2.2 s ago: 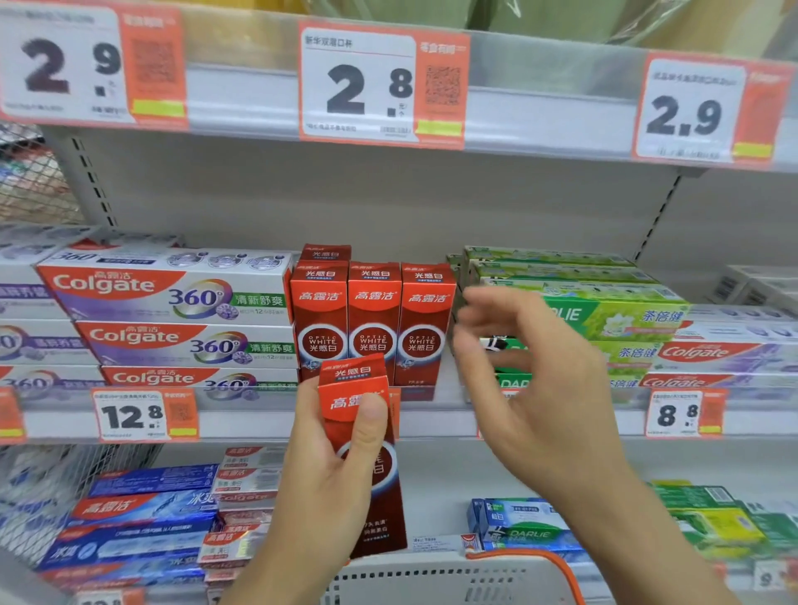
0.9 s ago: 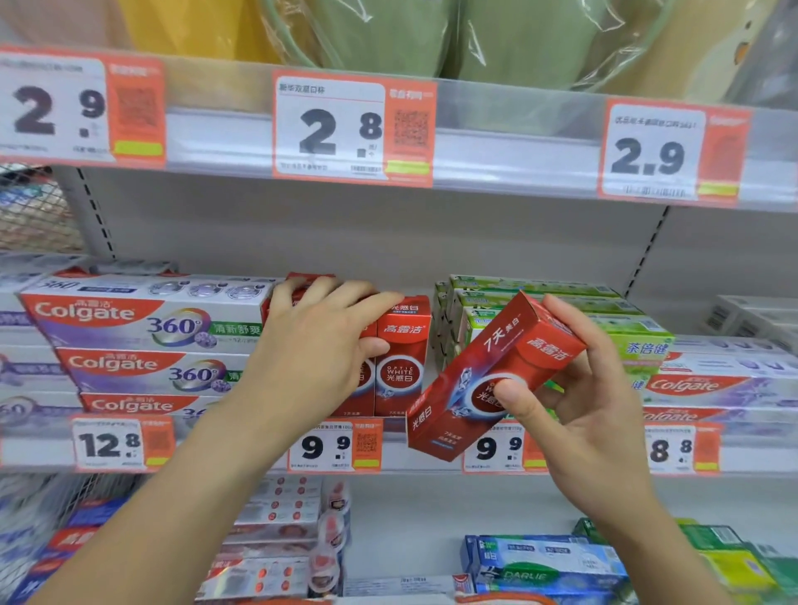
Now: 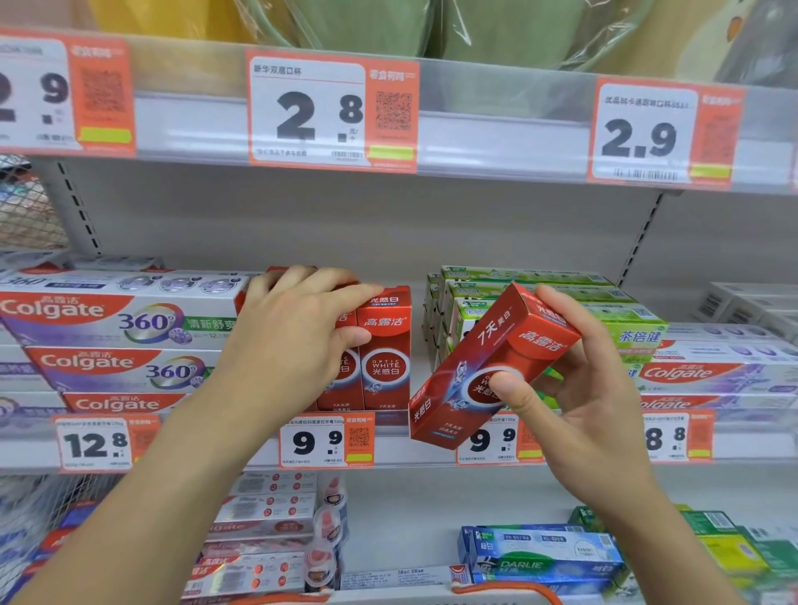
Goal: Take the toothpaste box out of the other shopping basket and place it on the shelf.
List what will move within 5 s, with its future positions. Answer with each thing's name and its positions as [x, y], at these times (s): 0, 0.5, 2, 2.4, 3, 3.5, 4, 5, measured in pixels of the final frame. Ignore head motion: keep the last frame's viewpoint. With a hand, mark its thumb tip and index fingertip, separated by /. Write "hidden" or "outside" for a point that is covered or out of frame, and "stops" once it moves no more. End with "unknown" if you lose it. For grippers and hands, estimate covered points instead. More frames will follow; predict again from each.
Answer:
red Colgate Optic White toothpaste box: [491, 367] [476, 292] [445, 317] [438, 326] [438, 330] [436, 331] [432, 346] [435, 357]
left hand: [368, 319]/[376, 273] [369, 320]/[377, 273] [383, 322]/[384, 272] [405, 327]/[403, 269] [405, 320]/[411, 259] [402, 319]/[408, 258] [388, 322]/[395, 262] [300, 342]/[277, 248]
right hand: [500, 383]/[540, 294] [458, 310]/[500, 209] [429, 312]/[430, 250] [427, 321]/[421, 266] [424, 321]/[422, 270] [425, 322]/[423, 269] [425, 335]/[423, 284] [345, 346]/[341, 272]

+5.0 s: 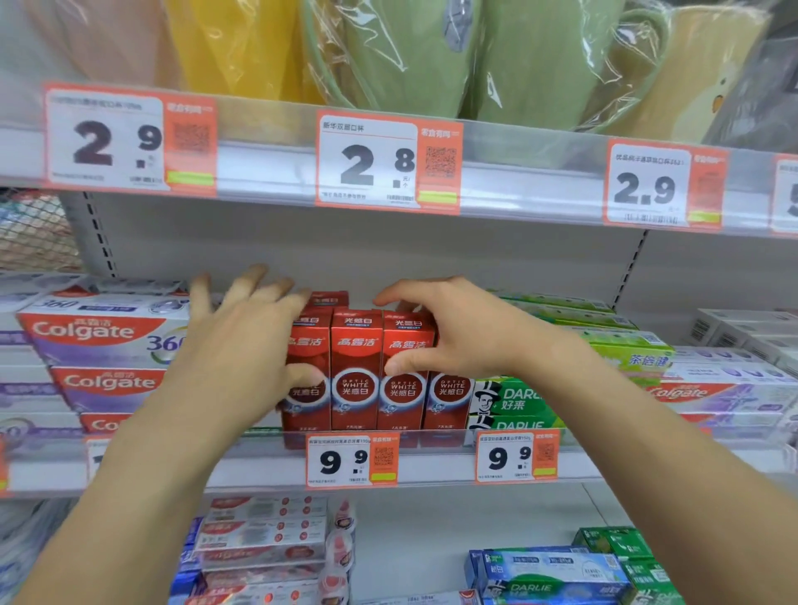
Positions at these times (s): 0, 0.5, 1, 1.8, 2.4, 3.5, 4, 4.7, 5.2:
left hand: [335, 364]/[313, 275] [334, 345]/[324, 280] [336, 342]/[326, 280] [277, 386]/[259, 292] [201, 371]/[129, 279] outside outside outside outside
right hand: [382, 367]/[373, 298] [391, 394]/[372, 309] [381, 389]/[369, 298] [294, 349]/[278, 300] [254, 369]/[247, 268] [171, 381]/[104, 291] [158, 376]/[115, 289] [3, 355]/[26, 262] [5, 354]/[15, 267]

